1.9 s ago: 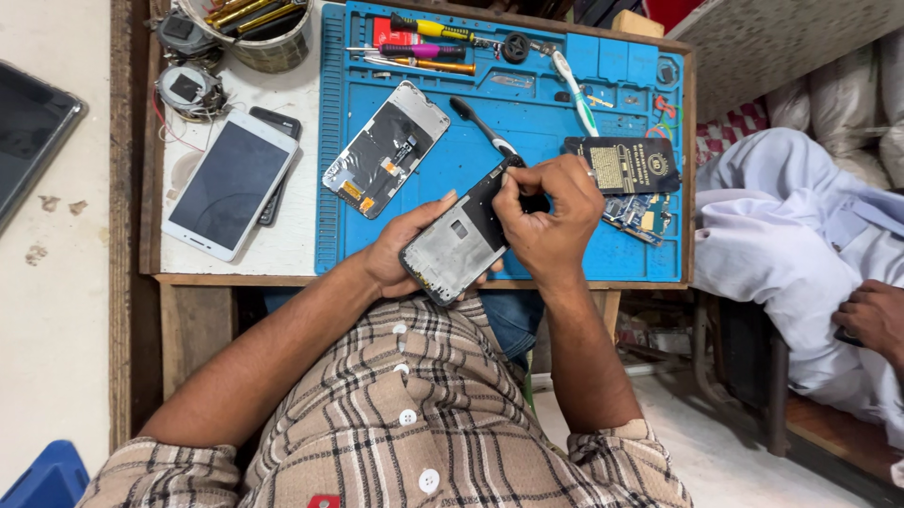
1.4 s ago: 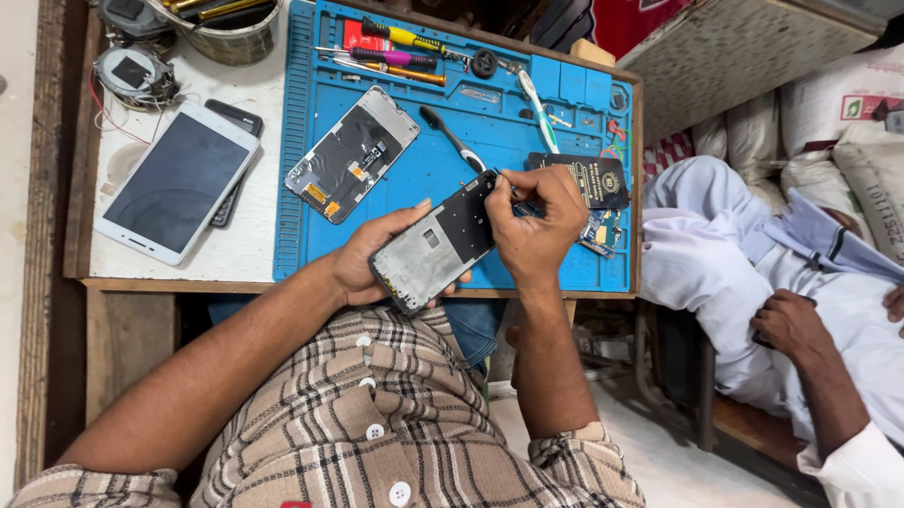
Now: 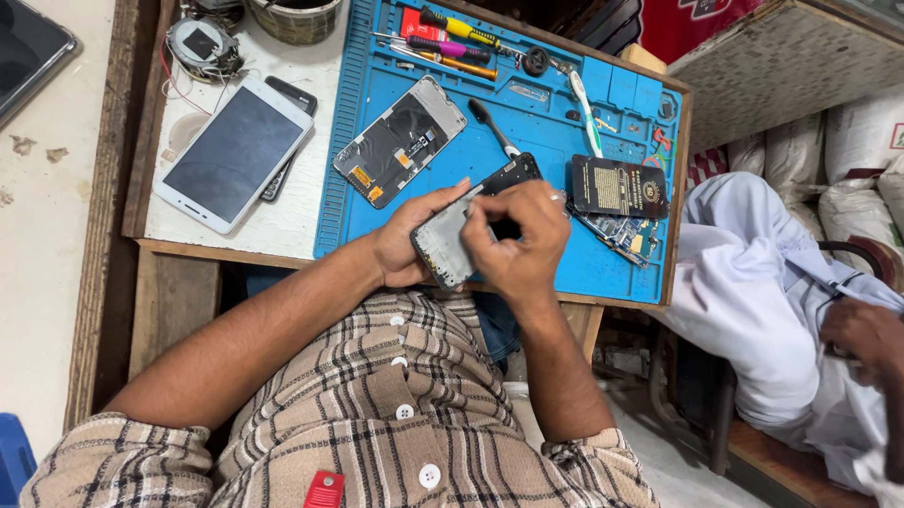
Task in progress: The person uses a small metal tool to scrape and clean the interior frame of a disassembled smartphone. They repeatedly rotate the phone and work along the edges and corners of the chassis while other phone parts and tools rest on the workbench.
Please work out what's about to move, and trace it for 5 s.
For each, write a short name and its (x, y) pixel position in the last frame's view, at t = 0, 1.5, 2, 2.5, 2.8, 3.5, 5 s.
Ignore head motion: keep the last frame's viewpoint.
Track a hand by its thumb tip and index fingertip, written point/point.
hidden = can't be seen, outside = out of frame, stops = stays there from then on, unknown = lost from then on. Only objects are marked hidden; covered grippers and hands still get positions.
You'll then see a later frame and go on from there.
black and silver smartphone chassis: (469, 219) (473, 194) (478, 202) (476, 228) (476, 228) (474, 228) (466, 194)
small thin metal scraping tool: (472, 202) (417, 242) (479, 201) (537, 163) (508, 183) (491, 197) hidden
left hand: (461, 178)/(489, 215) (443, 172)/(480, 202) (453, 179)/(487, 207) (462, 185)/(509, 227) (459, 187)/(502, 223) (462, 189)/(494, 228) (450, 171)/(475, 212)
right hand: (478, 208)/(484, 206) (423, 248)/(427, 242) (460, 218)/(469, 217) (539, 173)/(548, 171) (510, 192)/(518, 189) (498, 207)/(505, 201) (431, 240)/(439, 237)

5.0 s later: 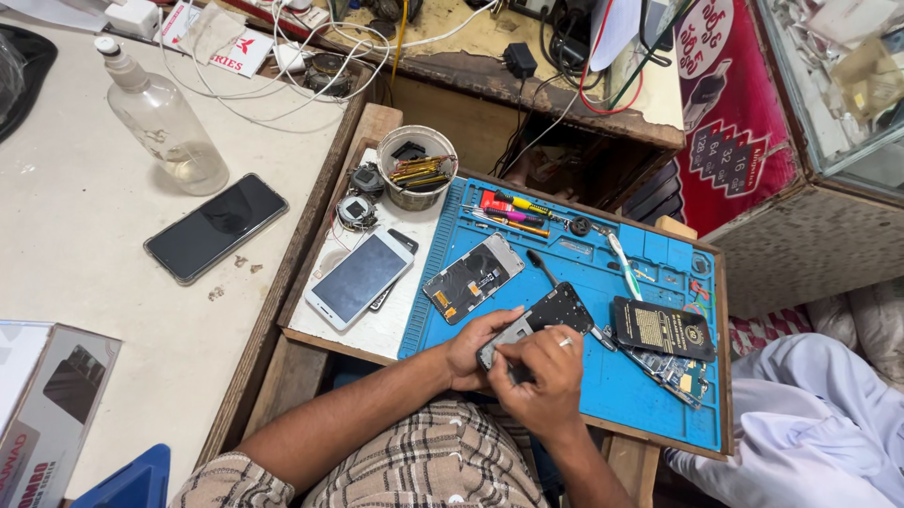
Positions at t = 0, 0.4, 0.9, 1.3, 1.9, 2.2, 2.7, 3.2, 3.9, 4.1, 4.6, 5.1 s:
black and silver smartphone chassis: (528, 327) (528, 349) (537, 358) (531, 365) (543, 355) (541, 349) (528, 347) stops
small thin metal scraping tool: hidden hidden (582, 311) (572, 315) (561, 304) (560, 306) (538, 301) (536, 311) (516, 317) (524, 306) (518, 312) (527, 311)
left hand: (516, 308)/(535, 342) (521, 313)/(549, 351) (529, 322)/(560, 362) (526, 312)/(566, 358) (530, 297)/(578, 339) (509, 290)/(564, 317) (500, 292)/(552, 310) (501, 291)/(547, 308) (507, 296)/(542, 315) stops
right hand: (498, 355)/(505, 353) (542, 328)/(547, 328) (582, 314)/(590, 311) (574, 317)/(580, 312) (564, 313)/(569, 304) (564, 314)/(567, 304) (540, 308)/(543, 299) (540, 319)/(543, 309) (523, 324)/(525, 314) stops

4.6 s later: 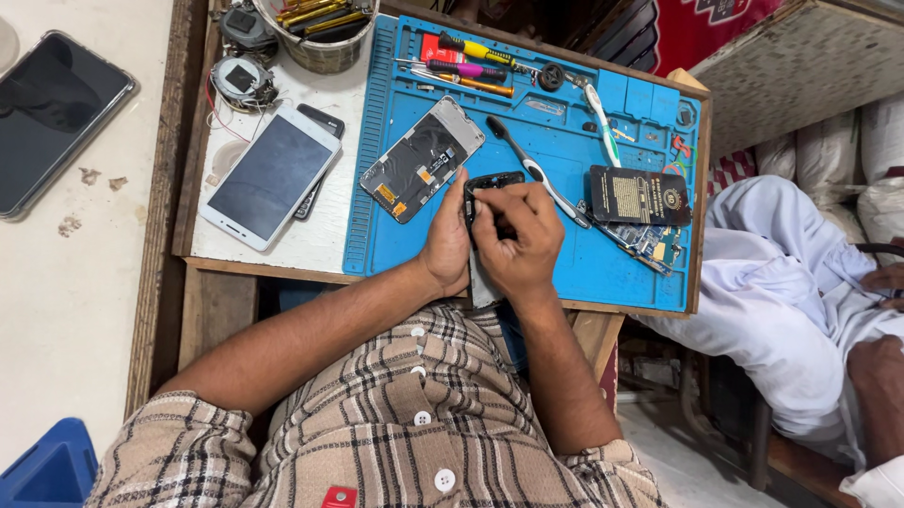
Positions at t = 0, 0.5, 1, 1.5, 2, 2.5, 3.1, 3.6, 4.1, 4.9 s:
small thin metal scraping tool: (473, 195) (484, 193) (472, 203) (486, 194) (472, 206) (474, 207) (480, 204) (478, 205) (495, 191) (504, 192)
right hand: (482, 203)/(484, 190) (485, 202)/(487, 192) (481, 209)/(482, 196) (489, 204)/(492, 193) (480, 212)/(485, 201) (484, 221)/(488, 210) (487, 210)/(492, 201) (485, 213)/(490, 201) (496, 199)/(501, 192) (509, 195)/(513, 193)

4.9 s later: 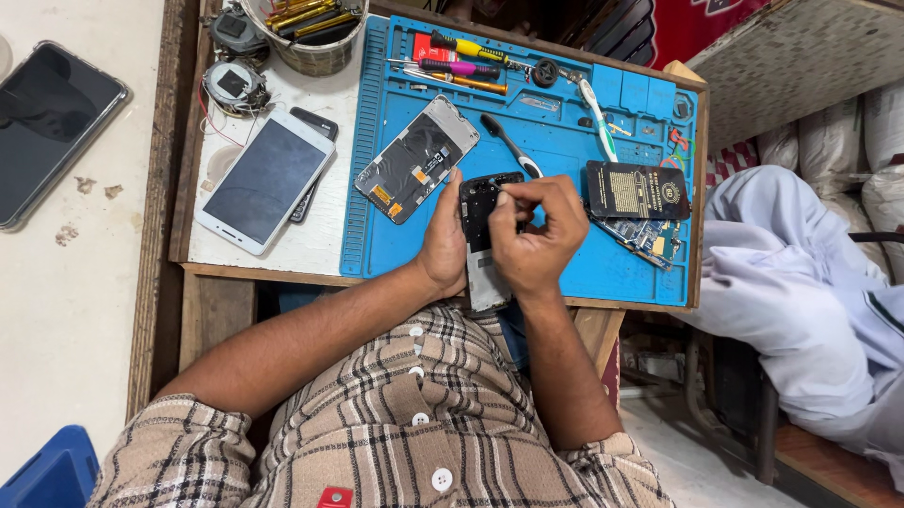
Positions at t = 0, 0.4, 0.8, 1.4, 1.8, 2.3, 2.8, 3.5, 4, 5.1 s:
black and silver smartphone chassis: (487, 243) (485, 245) (491, 238) (492, 246) (493, 248) (489, 247) (493, 246) (495, 241) (493, 236) (488, 217)
small thin metal scraping tool: (500, 189) (488, 189) (468, 200) (506, 188) (478, 202) (490, 189) (527, 182) (519, 185) (514, 186) (500, 188)
left hand: (452, 176)/(506, 192) (455, 175)/(496, 192) (453, 183)/(500, 211) (452, 169)/(512, 189) (461, 178)/(500, 200) (463, 185)/(497, 206) (446, 169)/(511, 189) (456, 165)/(519, 180) (449, 170)/(509, 176) (443, 167)/(506, 164)
right hand: (505, 192)/(509, 190) (491, 195)/(498, 187) (473, 211)/(479, 198) (513, 194)/(516, 185) (484, 210)/(488, 201) (490, 197)/(498, 193) (530, 190)/(532, 179) (510, 203)/(513, 184) (523, 200)/(522, 178) (504, 198)/(504, 182)

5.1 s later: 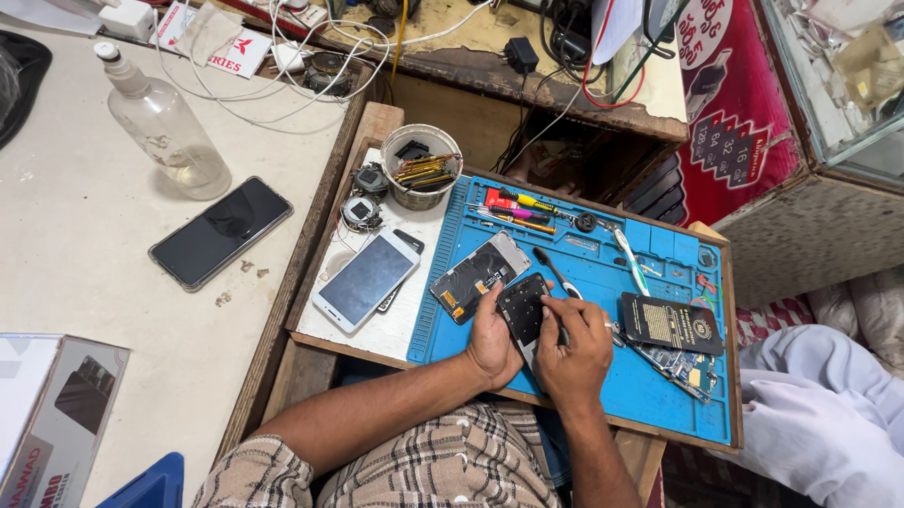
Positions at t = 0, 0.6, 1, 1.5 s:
small thin metal scraping tool: (542, 302) (530, 300) (530, 310) (520, 310)
right hand: (546, 310)/(546, 297) (534, 311)/(536, 298) (533, 317)/(538, 308) (521, 316)/(527, 309)

